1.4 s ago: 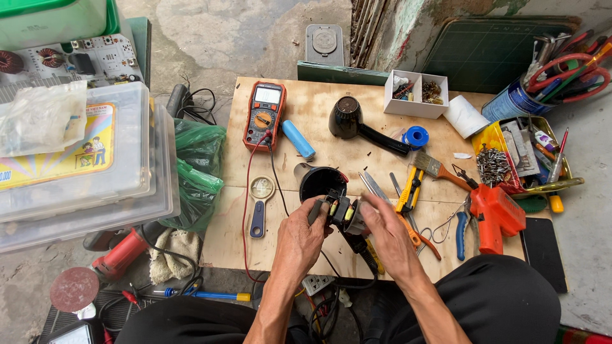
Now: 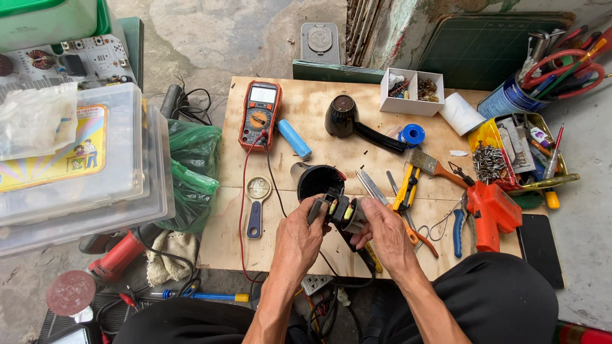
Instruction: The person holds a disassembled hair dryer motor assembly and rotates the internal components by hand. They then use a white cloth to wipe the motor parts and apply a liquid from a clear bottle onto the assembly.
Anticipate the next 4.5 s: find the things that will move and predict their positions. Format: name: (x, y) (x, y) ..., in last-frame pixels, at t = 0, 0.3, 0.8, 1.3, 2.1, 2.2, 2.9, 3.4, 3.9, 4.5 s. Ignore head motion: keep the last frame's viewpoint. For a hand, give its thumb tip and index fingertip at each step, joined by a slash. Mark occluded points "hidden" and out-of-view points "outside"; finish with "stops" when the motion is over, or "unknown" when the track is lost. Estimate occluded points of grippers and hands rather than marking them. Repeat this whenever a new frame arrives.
left hand: (325, 204)/(329, 197) (313, 193)/(328, 199) (316, 194)/(326, 193) (323, 200)/(324, 197) (327, 201)/(327, 210) (325, 200)/(326, 211) stops
right hand: (365, 202)/(355, 198) (366, 202)/(354, 204) (368, 198)/(356, 209) (368, 200)/(355, 212) (361, 209)/(358, 199) (355, 213)/(360, 197) (356, 208)/(355, 203) (343, 229)/(354, 194) (349, 221)/(358, 195) (361, 201)/(352, 204)

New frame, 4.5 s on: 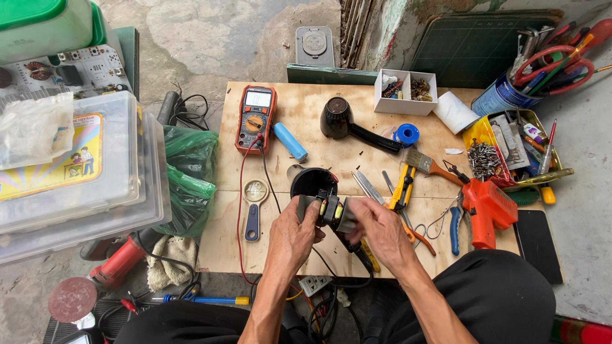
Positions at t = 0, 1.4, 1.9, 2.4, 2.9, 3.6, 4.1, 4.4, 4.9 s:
left hand: (315, 203)/(319, 214) (316, 202)/(319, 213) (315, 202)/(320, 213) (315, 201)/(319, 214) (316, 201)/(320, 212) (320, 200)/(324, 205) (321, 200)/(324, 201) (319, 201)/(323, 205) (321, 201)/(324, 207)
right hand: (353, 201)/(345, 205) (352, 197)/(343, 207) (353, 201)/(348, 196) (337, 220)/(347, 191) (348, 197)/(344, 196) (353, 198)/(356, 189) (346, 204)/(355, 185) (358, 198)/(349, 202) (358, 195)/(348, 200)

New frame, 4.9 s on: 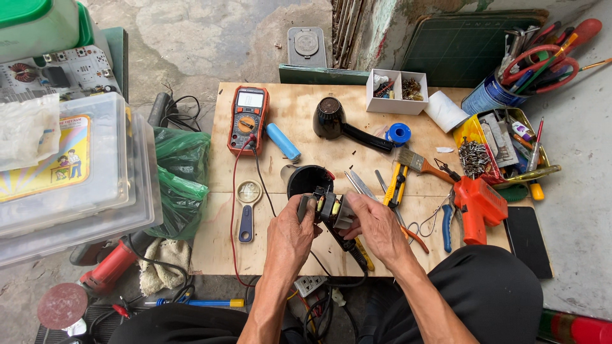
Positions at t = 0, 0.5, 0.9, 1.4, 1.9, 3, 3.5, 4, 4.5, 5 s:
left hand: (313, 201)/(317, 207) (311, 202)/(316, 208) (310, 201)/(317, 204) (297, 198)/(311, 207) (303, 201)/(313, 202) (307, 201)/(309, 206) (316, 203)/(311, 202) (316, 201)/(309, 201) (320, 199)/(317, 214) (318, 196)/(315, 224)
right hand: (350, 194)/(341, 199) (344, 198)/(339, 191) (343, 198)/(337, 198) (346, 198)/(337, 205) (349, 196)/(339, 203) (350, 196)/(338, 204) (350, 197)/(339, 203) (348, 198)/(339, 203) (347, 204)/(345, 198) (334, 231)/(350, 198)

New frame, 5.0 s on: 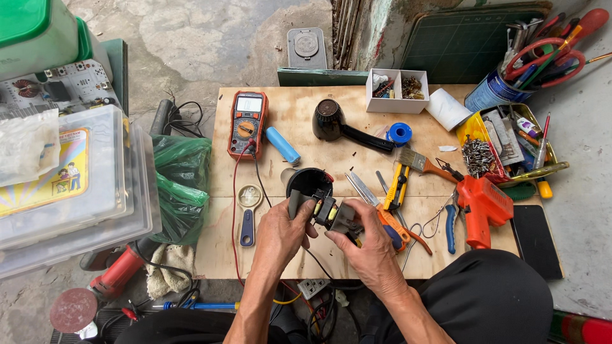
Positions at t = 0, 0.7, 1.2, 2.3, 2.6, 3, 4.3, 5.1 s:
left hand: (313, 201)/(311, 229) (312, 203)/(314, 221) (311, 202)/(309, 224) (314, 203)/(310, 224) (313, 202)/(309, 226) (312, 201)/(310, 223) (316, 201)/(312, 219) (317, 204)/(323, 202)
right hand: (330, 236)/(345, 203) (335, 227)/(345, 200) (332, 230)/(342, 200) (338, 236)/(346, 203) (352, 205)/(339, 217) (330, 245)/(349, 199) (359, 203)/(337, 231) (352, 209)/(342, 204)

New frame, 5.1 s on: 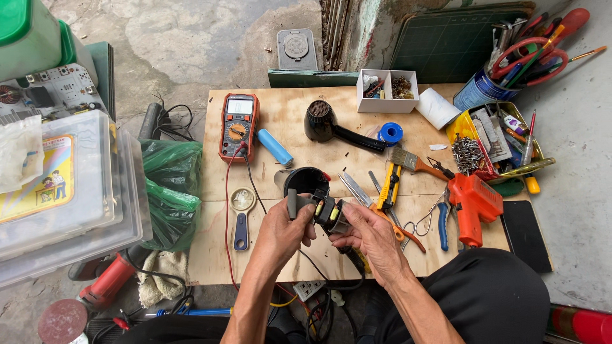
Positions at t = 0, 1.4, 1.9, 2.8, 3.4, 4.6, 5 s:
folded gray sandpaper: (295, 203) (285, 263) (285, 262) (289, 214) (299, 204) stops
left hand: (311, 205)/(318, 203) (292, 249)/(288, 251) (291, 248)/(286, 255) (296, 211)/(298, 210) (312, 203)/(310, 211) (311, 205)/(310, 218) (312, 203)/(311, 217)
right hand: (346, 209)/(336, 205) (345, 211)/(339, 205) (344, 213)/(339, 204) (348, 211)/(340, 203) (347, 212)/(338, 205) (335, 228)/(344, 197) (345, 214)/(339, 202)

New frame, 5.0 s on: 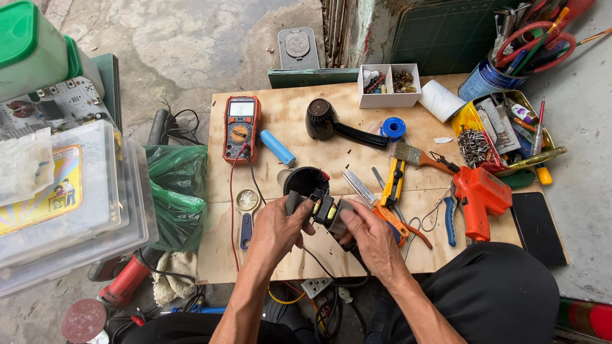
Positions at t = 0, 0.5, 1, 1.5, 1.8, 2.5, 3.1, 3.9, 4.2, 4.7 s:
left hand: (310, 203)/(310, 216) (309, 200)/(307, 220) (310, 200)/(310, 218) (310, 201)/(314, 205) (310, 200)/(315, 203) (313, 199)/(317, 200) (310, 199)/(318, 208) stops
right hand: (343, 212)/(338, 200) (330, 232)/(340, 198) (355, 210)/(350, 193) (347, 202)/(341, 206) (337, 210)/(335, 201) (353, 198)/(343, 202) (348, 208)/(347, 187) (345, 199)/(336, 201) (328, 224)/(344, 189) (342, 206)/(350, 185)

